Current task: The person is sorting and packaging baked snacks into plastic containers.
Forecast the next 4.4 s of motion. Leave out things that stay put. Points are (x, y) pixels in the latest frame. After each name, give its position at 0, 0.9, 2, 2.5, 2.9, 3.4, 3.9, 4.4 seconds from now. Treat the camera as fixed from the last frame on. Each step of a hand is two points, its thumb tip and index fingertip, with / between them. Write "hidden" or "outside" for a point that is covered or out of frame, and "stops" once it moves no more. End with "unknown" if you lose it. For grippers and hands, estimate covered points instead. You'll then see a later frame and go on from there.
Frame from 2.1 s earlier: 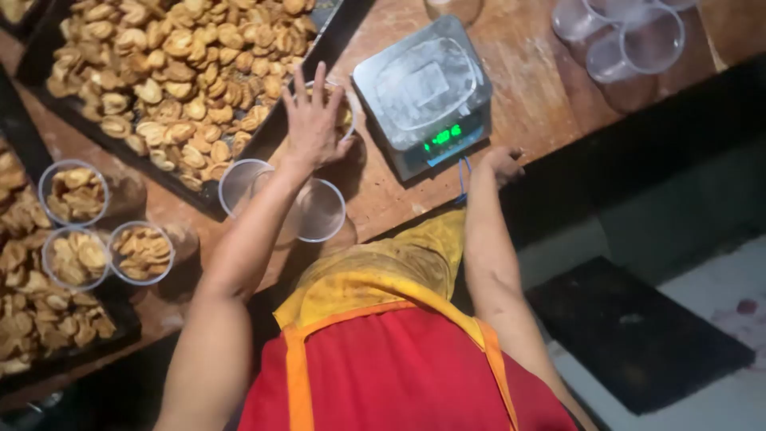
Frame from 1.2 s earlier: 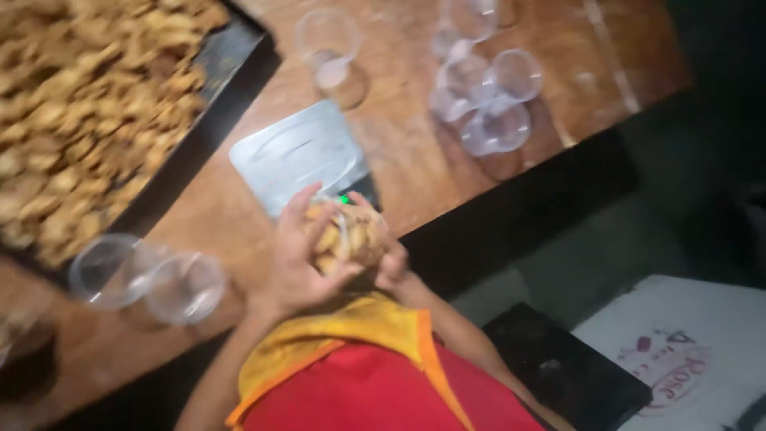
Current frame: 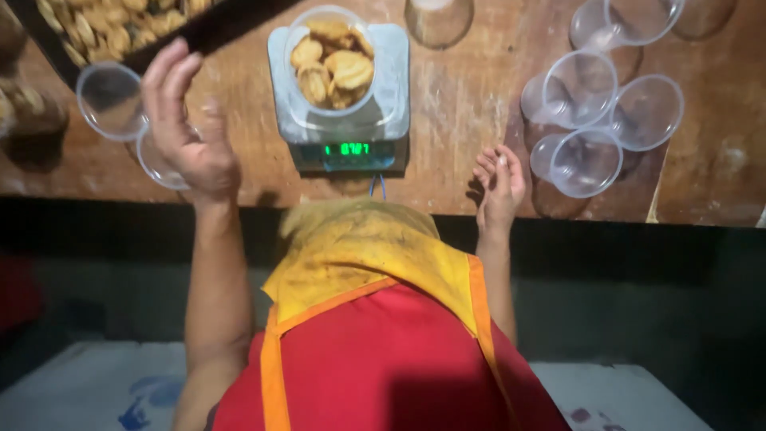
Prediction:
clear plastic cup full of biscuits: (332, 66) (332, 66) (102, 213) (48, 209) (94, 189) (59, 155) outside outside
clear plastic cup: (115, 101) (115, 101) (115, 101) (115, 101) (123, 157) (171, 129) (184, 223) (184, 223)
digital kitchen scale: (341, 98) (341, 98) (341, 98) (341, 98) (341, 98) (341, 98) (341, 98) (421, 149)
left hand: (214, 98)/(198, 57) (174, 202)/(168, 196) (95, 200)/(79, 193) (113, 210)/(34, 206) (163, 177)/(94, 173) (125, 169)/(93, 172) (183, 163)/(126, 147) (219, 140)/(201, 121)
right hand: (503, 160)/(500, 148) (310, 164)/(335, 114) (126, 245)/(39, 204) (115, 234)/(54, 177) (208, 141)/(212, 104) (273, 112)/(286, 101) (351, 189)/(361, 172) (323, 115)/(335, 70)

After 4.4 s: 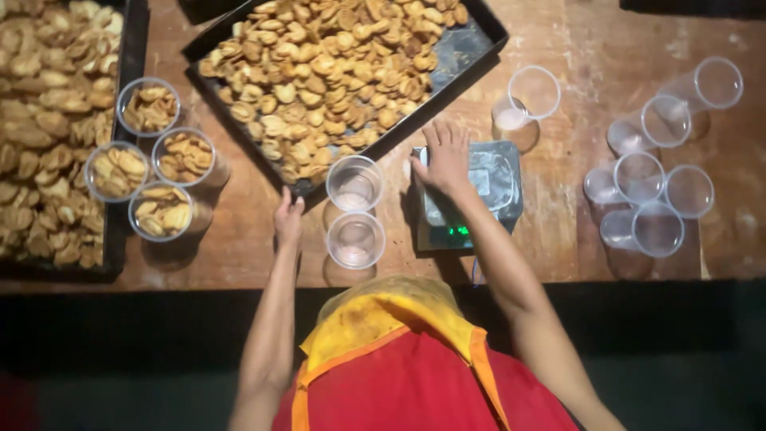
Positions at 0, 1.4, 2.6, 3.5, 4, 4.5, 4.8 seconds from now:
digital kitchen scale: (470, 194) (505, 203) stops
handful of golden biscuits: hidden hidden (295, 84) (314, 214) (353, 213) (346, 218) (351, 222)
left hand: (301, 197)/(284, 186) (262, 152)/(225, 117) (299, 86)/(296, 66) (308, 204)/(311, 184) (351, 207)/(340, 184) (342, 217)/(332, 196) (334, 216)/(331, 198)
right hand: (411, 159)/(425, 127) (387, 225)/(383, 215) (568, 281)/(578, 287) (578, 262)/(603, 278) (388, 242)/(386, 232) (366, 239)/(367, 233) (380, 233)/(379, 227)

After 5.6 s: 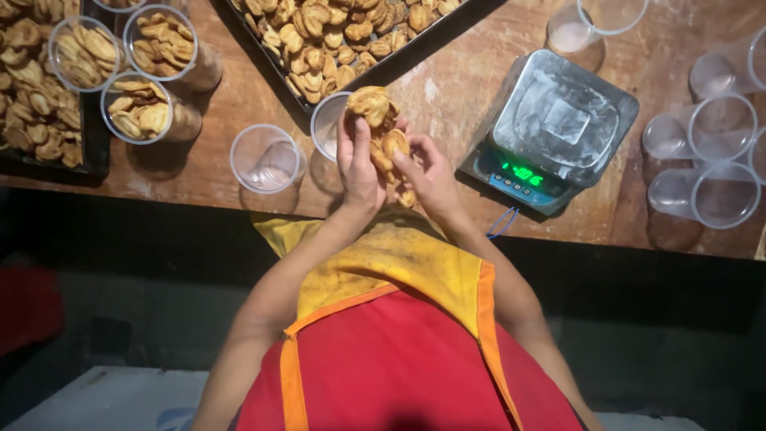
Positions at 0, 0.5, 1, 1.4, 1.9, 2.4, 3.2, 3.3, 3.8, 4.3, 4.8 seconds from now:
handful of golden biscuits: (378, 129) (370, 128) (363, 126) (366, 118) (382, 133) (375, 129) (369, 112) stops
small golden biscuit: (407, 198) (407, 198) (407, 198) (407, 198) (407, 198) (407, 198) (407, 177) (385, 143) hidden hidden hidden
biscuit with a burnt edge: hidden (411, 135) (439, 131) (498, 174) (492, 174) (500, 172) (526, 181) (523, 176) (455, 161) (446, 138) (442, 148)
left hand: (359, 123)/(364, 104) (353, 130)/(354, 111) (380, 141)/(355, 111) (360, 137)/(360, 102) (377, 144)/(377, 132) (368, 112)/(373, 109) (408, 184)/(416, 176) (392, 150)/(398, 137) (441, 175)/(441, 140) (442, 144)/(439, 123) (439, 153)/(437, 135)
right hand: (402, 153)/(398, 147) (410, 146)/(416, 132) (433, 140)/(443, 128) (494, 178)/(503, 169) (491, 180)/(498, 168) (499, 181)/(507, 171) (523, 186)/(530, 177) (519, 182)/(526, 173) (457, 173)/(460, 158) (458, 165)/(463, 153) (471, 155)/(467, 147)

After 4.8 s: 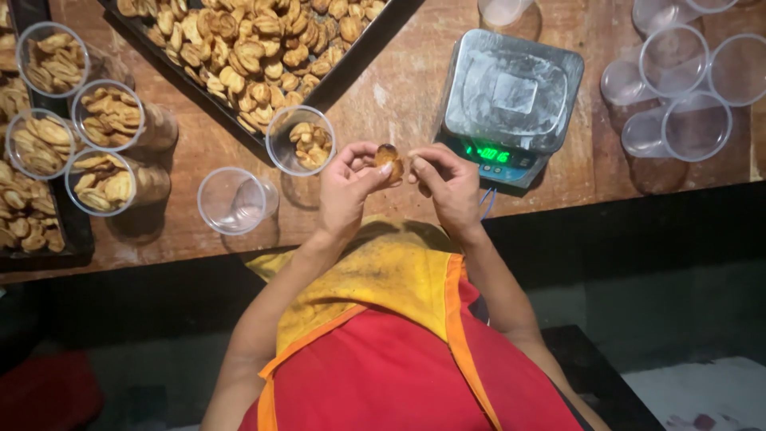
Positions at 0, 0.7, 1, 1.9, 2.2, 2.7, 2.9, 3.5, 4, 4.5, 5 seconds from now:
browned biscuit: hidden hidden hidden hidden hidden hidden hidden hidden (402, 172) (395, 158) (388, 159)
left hand: (384, 168)/(379, 151) (389, 169)/(389, 155) (389, 167)/(393, 157) (390, 170)/(388, 161) (387, 167)/(383, 156) (387, 169)/(384, 156) (388, 169)/(387, 154) (312, 157)/(311, 148) (381, 184)/(375, 169) (395, 174)/(386, 151) (377, 169)/(374, 154)
right hand: (415, 162)/(411, 155) (408, 157)/(412, 150) (412, 153)/(414, 154) (409, 162)/(408, 158) (413, 160)/(415, 157) (413, 159)/(414, 155) (412, 162)/(408, 154) (417, 167)/(419, 173) (395, 179)/(396, 153) (414, 156)/(405, 136) (418, 162)/(415, 145)

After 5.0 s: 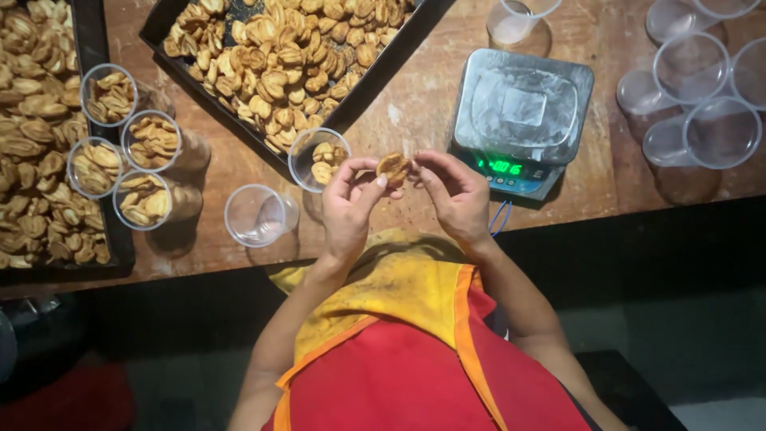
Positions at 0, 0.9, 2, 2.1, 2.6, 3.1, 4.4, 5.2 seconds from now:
handful of golden biscuits: hidden hidden hidden hidden hidden hidden (262, 71) (306, 152)
left hand: (382, 178)/(379, 164) (401, 186)/(399, 174) unknown
right hand: (421, 172)/(418, 156) (425, 179)/(425, 176) (398, 235)/(412, 227) (393, 234)/(411, 229) (391, 225)/(403, 220) (520, 187)/(526, 173) (574, 191)/(613, 192) (576, 180)/(613, 178)

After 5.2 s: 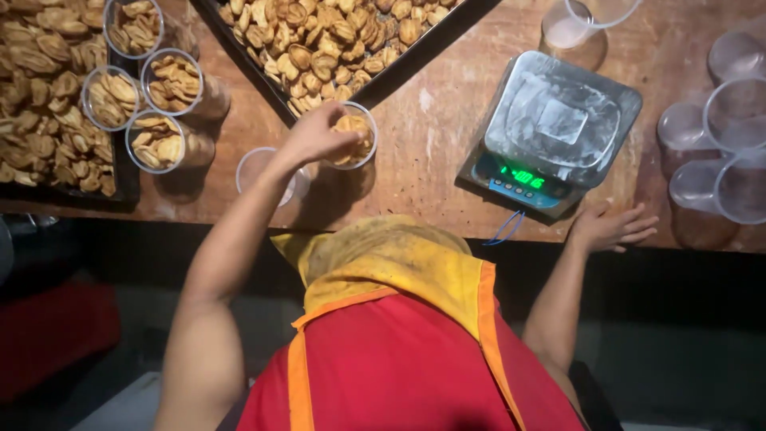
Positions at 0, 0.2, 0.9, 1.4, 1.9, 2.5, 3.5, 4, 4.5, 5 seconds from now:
handful of golden biscuits: hidden hidden hidden hidden outside outside (347, 116) (347, 112) (349, 114) (336, 115)
left hand: (359, 136)/(345, 116) (360, 155)/(356, 122) (348, 146)/(350, 142) (318, 60)/outside (350, 28)/outside (369, 7)/outside (352, 119)/(347, 95) (344, 137)/(343, 107) (348, 136)/(351, 121) (316, 116)/(303, 115)
right hand: (606, 200)/(644, 205) (607, 201)/(644, 206) (608, 197)/(646, 201) (608, 196)/(646, 202) (612, 197)/(647, 199) (611, 201)/(646, 202) (611, 189)/(646, 192) stops

